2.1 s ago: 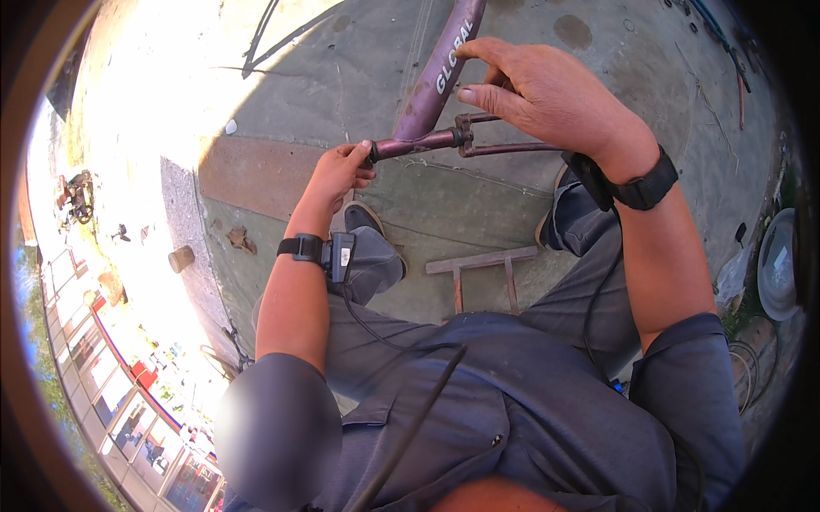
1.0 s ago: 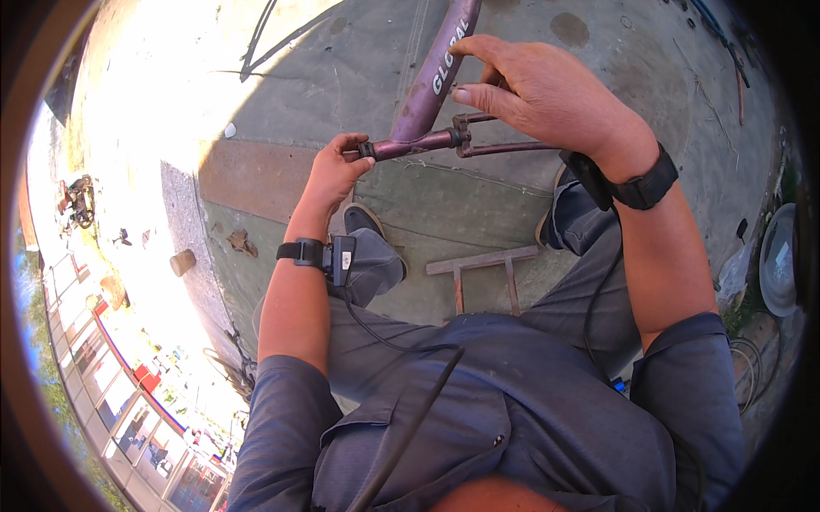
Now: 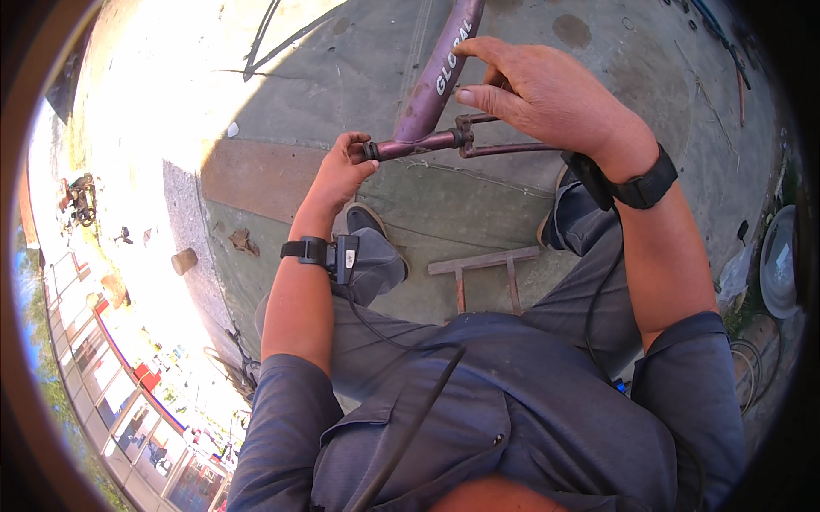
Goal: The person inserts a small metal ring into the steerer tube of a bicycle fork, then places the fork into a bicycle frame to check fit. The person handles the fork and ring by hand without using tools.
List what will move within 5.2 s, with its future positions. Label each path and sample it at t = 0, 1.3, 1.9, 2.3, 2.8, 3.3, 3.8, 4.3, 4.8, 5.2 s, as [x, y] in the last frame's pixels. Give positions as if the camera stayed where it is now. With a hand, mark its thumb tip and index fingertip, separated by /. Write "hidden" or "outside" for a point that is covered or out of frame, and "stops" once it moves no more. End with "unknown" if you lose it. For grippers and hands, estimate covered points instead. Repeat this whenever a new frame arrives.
left hand: [377, 145]/[367, 134] [372, 140]/[367, 138] [376, 153]/[369, 154] [371, 153]/[364, 148] [374, 156]/[366, 156] [378, 160]/[369, 151] [374, 147]/[367, 145] [376, 150]/[368, 144] [374, 145]/[366, 134] [374, 144]/[367, 136]

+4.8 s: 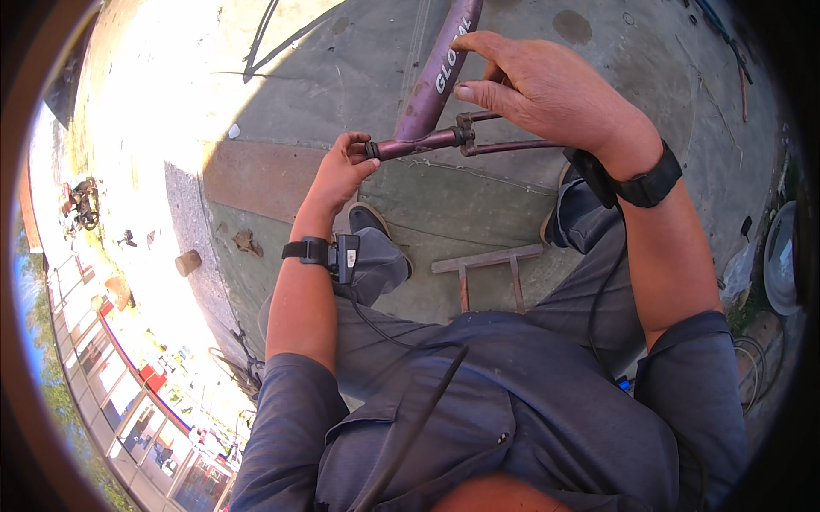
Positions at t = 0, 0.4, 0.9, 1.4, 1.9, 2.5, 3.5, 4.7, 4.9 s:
left hand: [375, 145]/[367, 134] [375, 144]/[368, 135] [379, 147]/[368, 133] [372, 139]/[370, 134] [378, 150]/[366, 139] [378, 160]/[371, 152] [378, 145]/[369, 133] [376, 150]/[371, 149] [378, 150]/[370, 139]

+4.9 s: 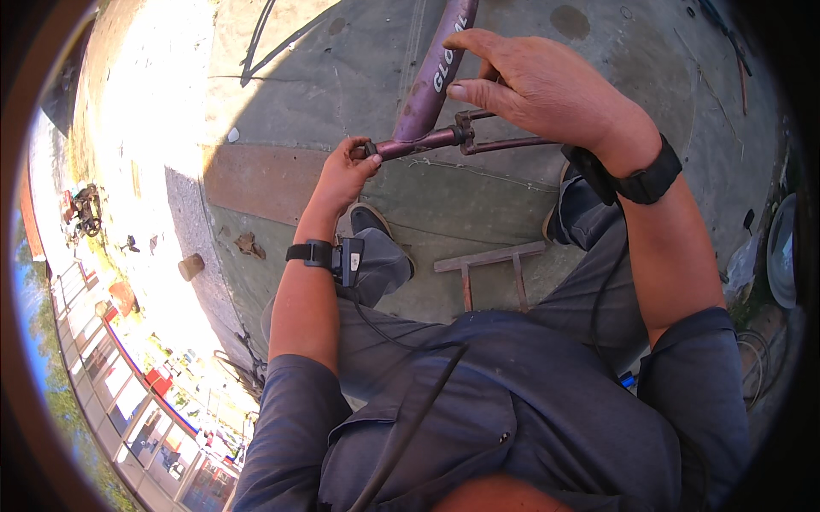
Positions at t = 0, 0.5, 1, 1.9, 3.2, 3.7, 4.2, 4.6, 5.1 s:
left hand: [378, 151]/[369, 140] [377, 148]/[373, 145] [378, 149]/[374, 149] [381, 149]/[373, 138] [379, 151]/[375, 158] [376, 153]/[372, 155] [377, 149]/[371, 144] stops

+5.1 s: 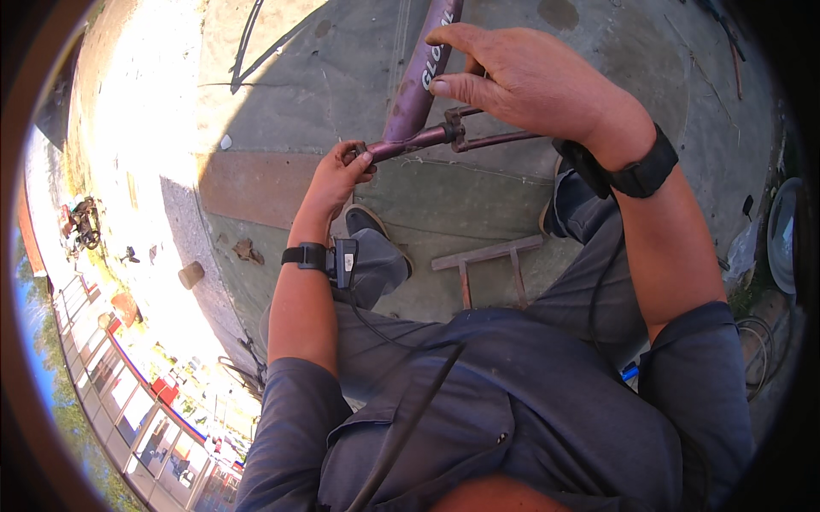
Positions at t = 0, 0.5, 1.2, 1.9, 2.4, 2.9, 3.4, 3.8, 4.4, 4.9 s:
purple GLOBAL bicycle frame: [418, 84] [417, 82] [393, 45] [379, 35] [403, 3] outside [605, 14] [613, 4] outside outside
purple bicycle fork: [463, 132] [460, 131] [465, 114] [465, 95] [493, 71] [511, 43] [547, 62] [522, 51] [515, 64] [509, 70]
small dark metal headset ring: [361, 152] [367, 155] [315, 115] [294, 84] [297, 46] outside outside outside outside outside
left hand: [369, 153]/[365, 145] [369, 144]/[372, 153] [313, 93]/[321, 107] [300, 64]/[310, 80] [328, 21]/[321, 37] outside outside outside outside outside
right hand: [438, 85]/[432, 38] [440, 82]/[437, 37] [481, 79]/[479, 21] [473, 113]/[479, 55] [481, 86]/[511, 63] [502, 33]/[515, 20] [528, 42]/[529, 43] [514, 42]/[514, 45] [499, 49]/[503, 24] [477, 46]/[480, 31]

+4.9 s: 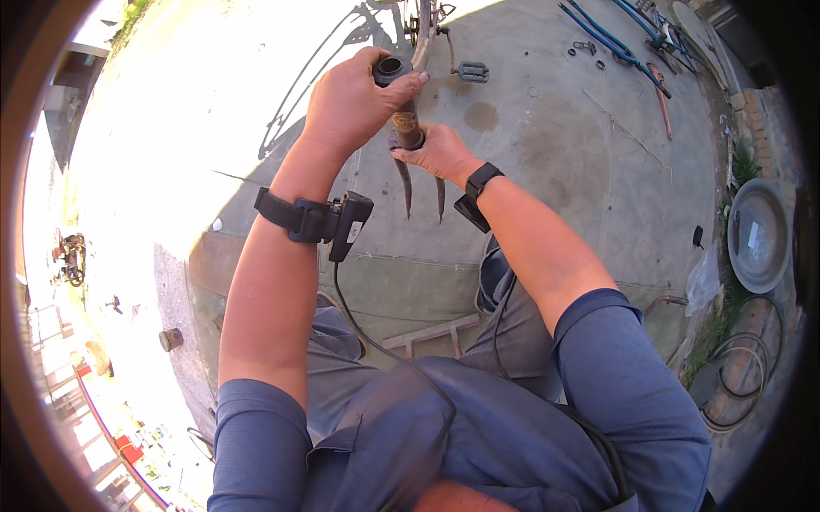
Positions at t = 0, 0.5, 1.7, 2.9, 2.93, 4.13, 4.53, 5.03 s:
purple GLOBAL bicycle frame: [420, 54] [420, 59] [418, 64] [408, 100] [407, 100] [417, 57] stops
left hand: [420, 79]/[383, 63] [415, 80]/[382, 62] [404, 82]/[382, 39] [403, 78]/[391, 45] [403, 79]/[392, 44] [427, 90]/[411, 82] [411, 75]/[361, 53] [413, 80]/[366, 38]
right hand: [394, 157]/[400, 144] [395, 158]/[397, 143] [396, 159]/[397, 143] [406, 148]/[401, 123] stops

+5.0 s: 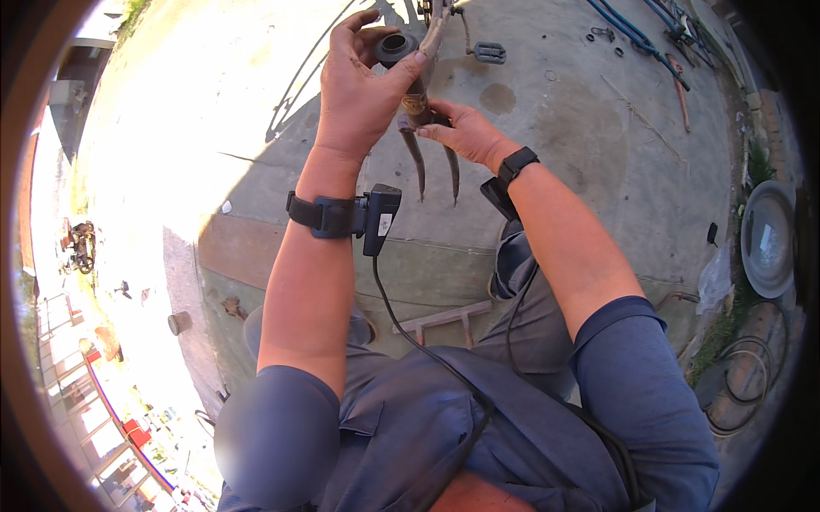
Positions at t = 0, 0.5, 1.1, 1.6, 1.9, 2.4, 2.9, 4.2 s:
purple GLOBAL bicycle frame: [433, 38] [432, 51] stops
left hand: [425, 56]/[375, 14] [408, 55]/[387, 43] [408, 55]/[388, 45] [408, 45]/[377, 45] [422, 48]/[398, 35] [405, 54]/[390, 37] [398, 57]/[388, 38] [394, 60]/[390, 45]

